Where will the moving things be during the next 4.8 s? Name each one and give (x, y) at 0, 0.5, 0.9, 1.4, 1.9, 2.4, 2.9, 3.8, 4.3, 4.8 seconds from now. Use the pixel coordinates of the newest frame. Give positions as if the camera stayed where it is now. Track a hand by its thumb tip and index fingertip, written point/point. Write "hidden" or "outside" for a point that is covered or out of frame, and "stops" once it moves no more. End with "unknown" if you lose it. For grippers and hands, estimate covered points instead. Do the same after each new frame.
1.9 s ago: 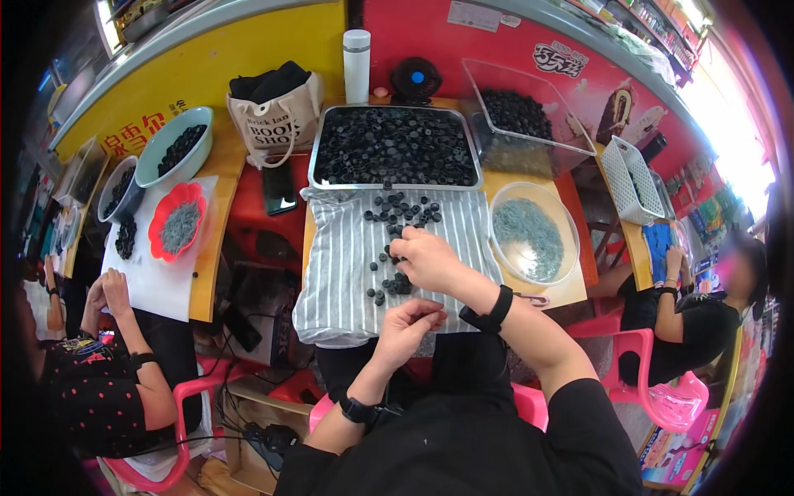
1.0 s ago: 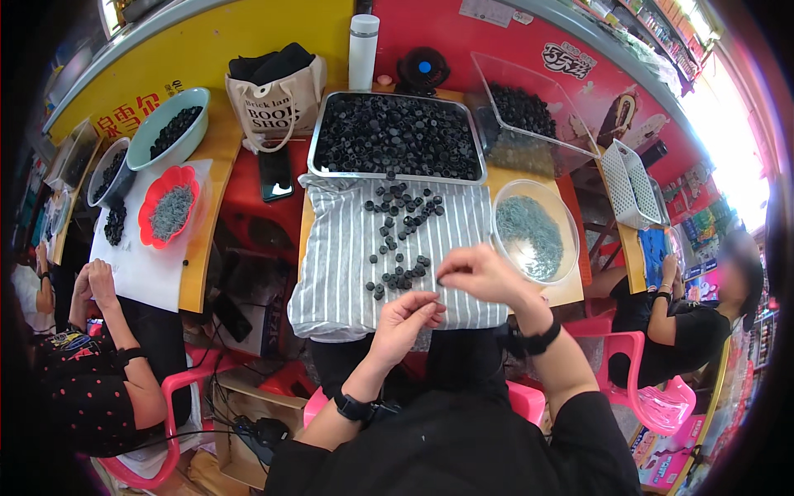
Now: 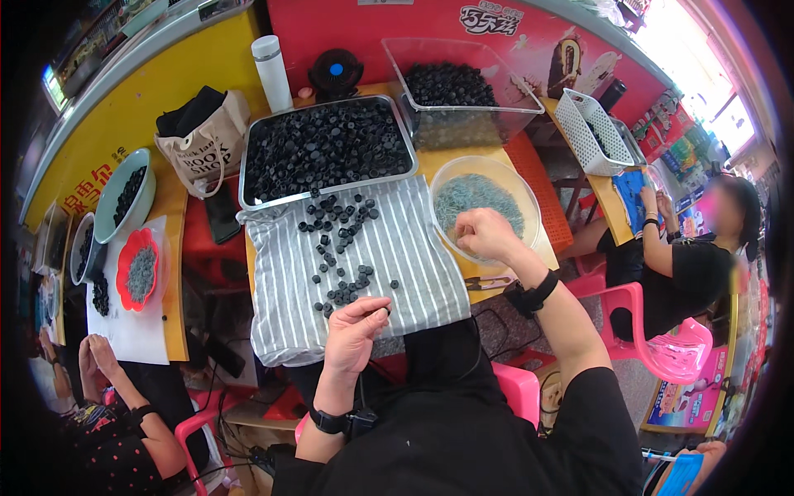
small black plastic cap: (395, 284) (395, 284) (395, 284) (395, 284) (395, 284) (403, 287) (412, 290) hidden hidden hidden
thin metal pin: hidden hidden (405, 274) hidden hidden hidden hidden (398, 314) hidden hidden
right hand: (464, 244)/(463, 237) (466, 235)/(470, 232) (408, 278)/(405, 274) (405, 279)/(403, 278) (405, 284)/(401, 281) (402, 290)/(392, 281) (415, 298)/(411, 283) (402, 325)/(400, 313) stops

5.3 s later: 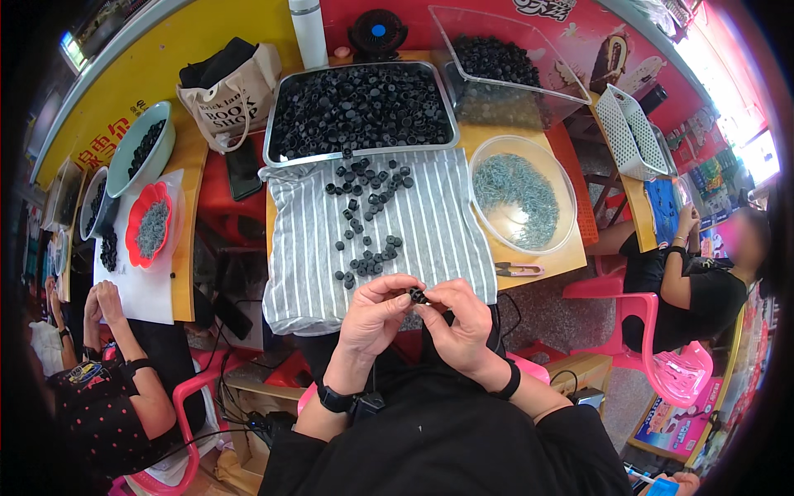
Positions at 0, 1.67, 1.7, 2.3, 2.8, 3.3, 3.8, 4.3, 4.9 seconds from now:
small black plastic cap: hidden hidden hidden hidden hidden hidden (394, 190) (410, 241) hidden
left hand: (404, 300)/(410, 279) (410, 304)/(420, 291) (410, 304)/(420, 291) (410, 298)/(421, 287) (409, 294)/(416, 263) (401, 299)/(412, 282) (396, 297)/(408, 282) (397, 298)/(407, 283) (431, 305)/(434, 288)
right hand: (420, 307)/(426, 295) (415, 310)/(433, 301) (416, 310)/(432, 301) (424, 304)/(432, 301) (464, 243)/(466, 227) (410, 225)/(400, 215) (407, 216)/(403, 212) (412, 249)/(409, 241) (444, 273)/(445, 265)

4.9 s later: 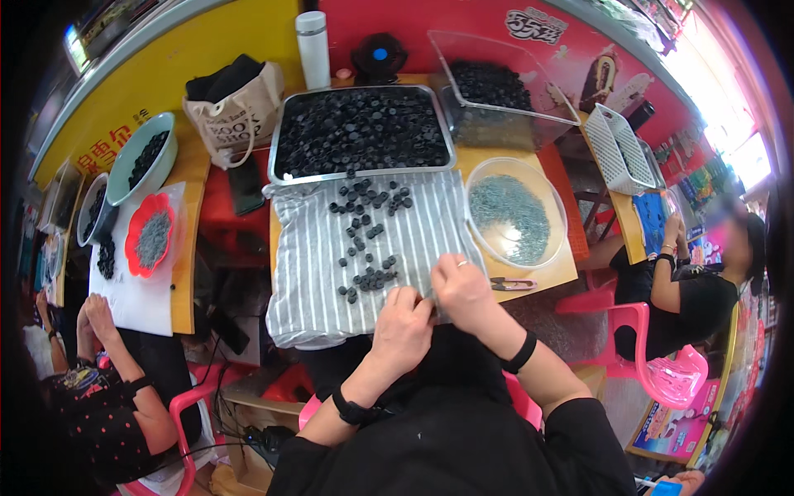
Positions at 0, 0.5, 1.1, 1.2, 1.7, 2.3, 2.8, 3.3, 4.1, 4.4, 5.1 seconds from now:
small black plastic cap: (423, 302) (418, 297) (420, 295) (419, 295) hidden hidden (448, 289) (444, 292) hidden hidden hidden
thin metal pin: hidden hidden hidden hidden hidden hidden (457, 282) (449, 282) (438, 282) stops
left hand: (430, 319)/(432, 302) (416, 305)/(417, 291) (413, 312)/(413, 296) (412, 310)/(412, 294) (434, 298)/(436, 279) (435, 299)/(436, 279) (441, 289)/(445, 280) (427, 290)/(439, 285) (421, 284)/(431, 281) (428, 294)/(430, 286) (415, 303)/(424, 286)
right hand: (442, 289)/(442, 281) (448, 296)/(445, 289) (482, 237)/(480, 230) (483, 237)/(481, 230) (502, 232)/(496, 228) (497, 233)/(496, 233) (462, 288)/(464, 281) (453, 298)/(456, 295) (443, 297)/(441, 278) (439, 300)/(439, 280) (454, 297)/(457, 288)

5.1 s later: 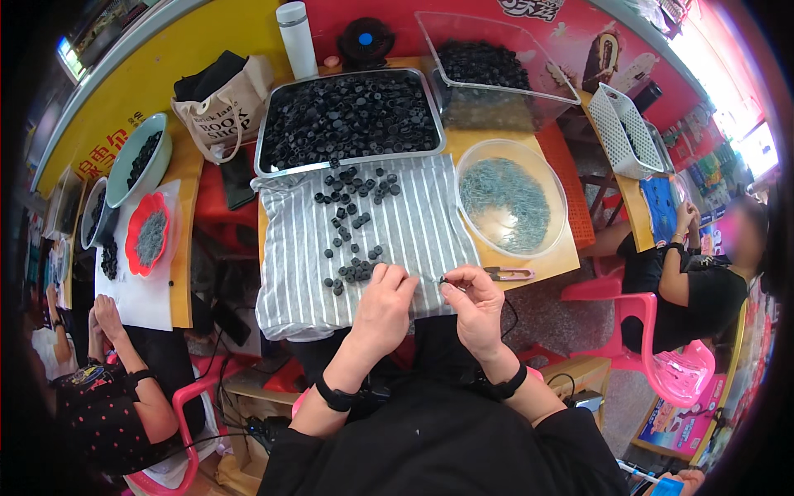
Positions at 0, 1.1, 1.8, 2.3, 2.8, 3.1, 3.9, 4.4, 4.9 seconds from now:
left hand: (405, 293)/(414, 276) (399, 298)/(410, 285) (400, 300)/(411, 289) (401, 301)/(413, 291) (405, 306)/(416, 296) (405, 308)/(418, 302) (405, 301)/(416, 300) (406, 294)/(416, 274) (400, 293)/(406, 287)
right hand: (444, 288)/(448, 278) (425, 308)/(428, 300) (420, 311)/(427, 304) (417, 312)/(424, 306) (413, 317)/(423, 311) (415, 321)/(422, 314) (423, 315)/(432, 318) (431, 301)/(431, 288) (416, 225)/(409, 214)

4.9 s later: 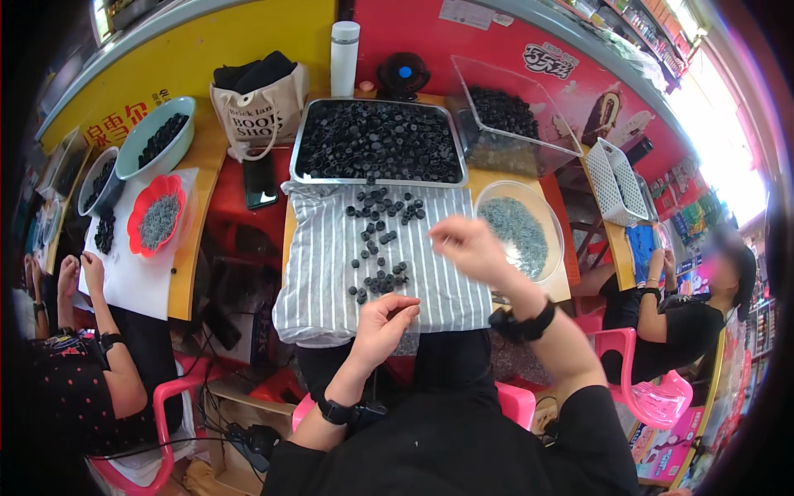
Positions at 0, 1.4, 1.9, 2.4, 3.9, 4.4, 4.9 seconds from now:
small black plastic cap: hidden (415, 245) (430, 264) (428, 279) (431, 290) (416, 297) (415, 296)
left hand: (415, 309)/(419, 304) (408, 313)/(415, 308) (409, 309)/(414, 305) (424, 283)/(425, 272) (423, 296)/(428, 283) (409, 298)/(411, 292) (426, 303)/(425, 291)
right hand: (437, 247)/(432, 237) (413, 257)/(410, 249) (430, 273)/(427, 262) (426, 293)/(426, 276) (452, 286)/(454, 281) (504, 264)/(498, 257) (506, 263)/(513, 251)

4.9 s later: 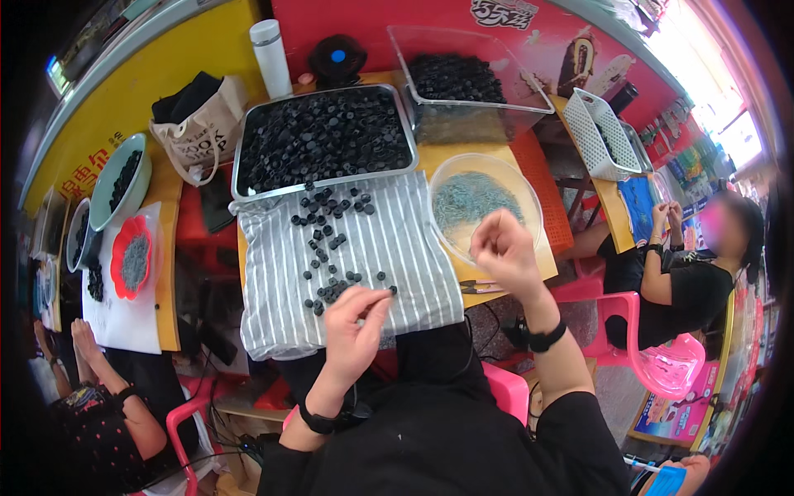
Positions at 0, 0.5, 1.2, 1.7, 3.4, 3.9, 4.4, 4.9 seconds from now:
small black plastic cap: (378, 297) (377, 296) hidden hidden (393, 301) (388, 303) stops
small black plastic cap: (392, 290) (392, 290) (395, 289) hidden (416, 292) hidden hidden hidden
thin metal pin: hidden (403, 312) hidden hidden (404, 295) (398, 307) hidden hidden
left hand: (387, 306)/(385, 293) (396, 311)/(406, 314) (399, 301)/(391, 287) (398, 298)/(393, 284) (384, 309)/(386, 297) stops
right hand: (474, 251)/(480, 237) (412, 327)/(407, 320) (411, 289)/(407, 276) (395, 289)/(387, 275) (426, 291)/(425, 283) (404, 312)/(404, 306) (401, 313)/(402, 309) (395, 316)/(401, 312)

